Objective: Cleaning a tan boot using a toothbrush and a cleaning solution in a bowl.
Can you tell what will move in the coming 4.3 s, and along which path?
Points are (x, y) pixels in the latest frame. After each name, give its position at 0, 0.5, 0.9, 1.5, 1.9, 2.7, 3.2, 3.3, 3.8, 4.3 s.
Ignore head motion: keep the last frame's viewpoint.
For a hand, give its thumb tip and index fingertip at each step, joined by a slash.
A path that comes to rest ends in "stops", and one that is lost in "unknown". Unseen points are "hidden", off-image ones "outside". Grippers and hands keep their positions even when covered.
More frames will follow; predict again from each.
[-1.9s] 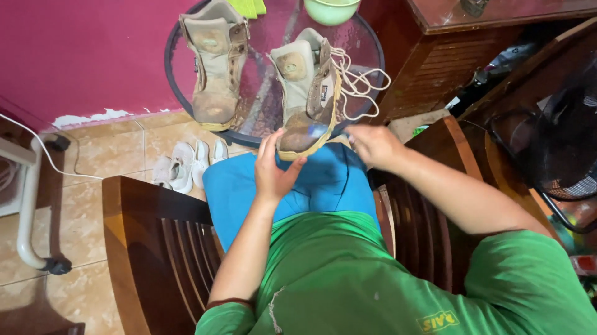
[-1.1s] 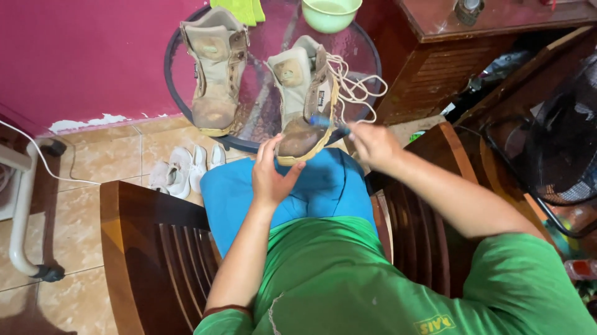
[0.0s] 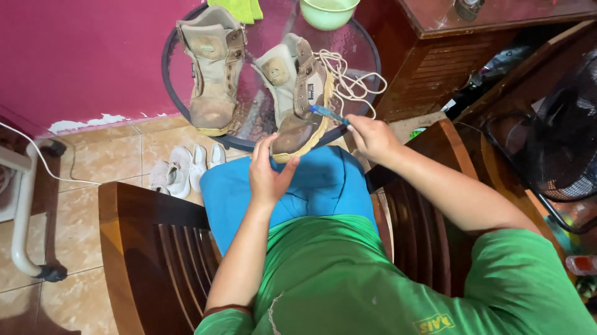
tan boot: (298, 99) (299, 98) (297, 97) (299, 99) (302, 98) (316, 104) (322, 107) stops
blue toothbrush: (333, 115) (319, 146) (316, 142) (341, 108) (340, 110) (326, 150) (328, 136) (321, 157) (332, 134) (325, 152)
left hand: (298, 156)/(277, 136) (299, 157)/(278, 136) (296, 155)/(276, 135) (299, 156)/(278, 135) (303, 158)/(281, 135) (314, 170)/(292, 139) stops
right hand: (350, 129)/(345, 119) (336, 152)/(331, 140) (335, 148)/(329, 138) (354, 122)/(350, 113) (357, 123)/(353, 114) (350, 156)/(340, 147) (351, 146)/(342, 136) (347, 161)/(335, 150) (356, 138)/(349, 131) (349, 153)/(338, 146)

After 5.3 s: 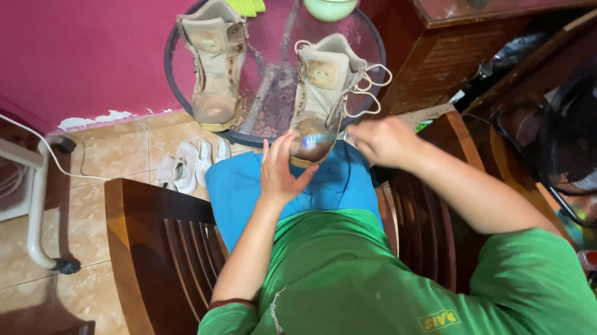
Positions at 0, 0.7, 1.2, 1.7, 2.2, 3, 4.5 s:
tan boot: (323, 100) (323, 98) (323, 99) (321, 97) (309, 92) (305, 90) (298, 94)
blue toothbrush: (330, 138) (329, 128) (326, 149) (336, 130) (340, 114) (369, 76) (333, 2)
left hand: (319, 167)/(296, 135) (317, 167)/(295, 134) (318, 167)/(295, 133) (318, 167)/(295, 135) (304, 153)/(282, 129) (290, 145)/(274, 124) (273, 151)/(263, 128)
right hand: (356, 142)/(347, 133) (352, 132)/(347, 124) (350, 150)/(342, 142) (357, 134)/(352, 129) (359, 122)/(352, 114) (377, 93)/(371, 88) outside

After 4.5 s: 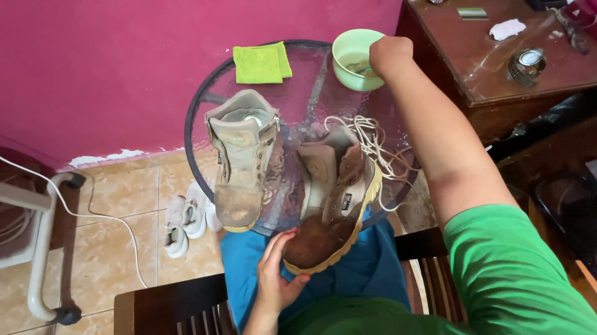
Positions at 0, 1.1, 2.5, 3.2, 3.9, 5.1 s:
tan boot: (336, 199) (329, 194) (340, 201) (345, 203) (342, 200) (347, 203)
blue toothbrush: (366, 68) (356, 190) (353, 214) (348, 218) (357, 203) (375, 201)
left hand: (309, 276)/(294, 233) (303, 258)/(290, 229) (311, 260)/(299, 232) (317, 269)/(301, 235) stops
right hand: (388, 59)/(383, 65) (383, 202)/(374, 189) (381, 220)/(370, 210) (383, 219)/(377, 210) (386, 205)/(379, 197) (406, 204)/(399, 197)

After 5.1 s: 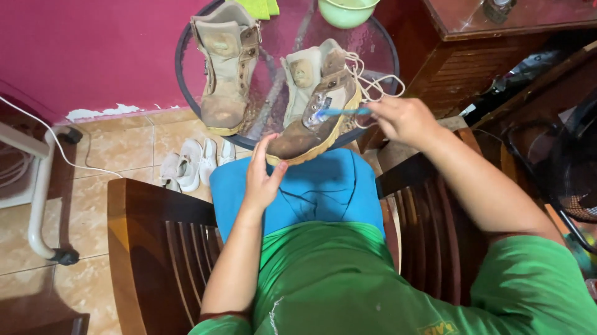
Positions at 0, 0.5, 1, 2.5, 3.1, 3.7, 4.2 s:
blue toothbrush: (346, 112) (332, 133) (348, 113) (341, 102) (341, 105) (335, 117) (342, 97)
right hand: (373, 113)/(367, 107) (366, 132)/(357, 126) (378, 119)/(369, 110) (364, 113)/(357, 105) (363, 115)/(356, 108) (359, 122)/(353, 115) (364, 111)/(358, 104)

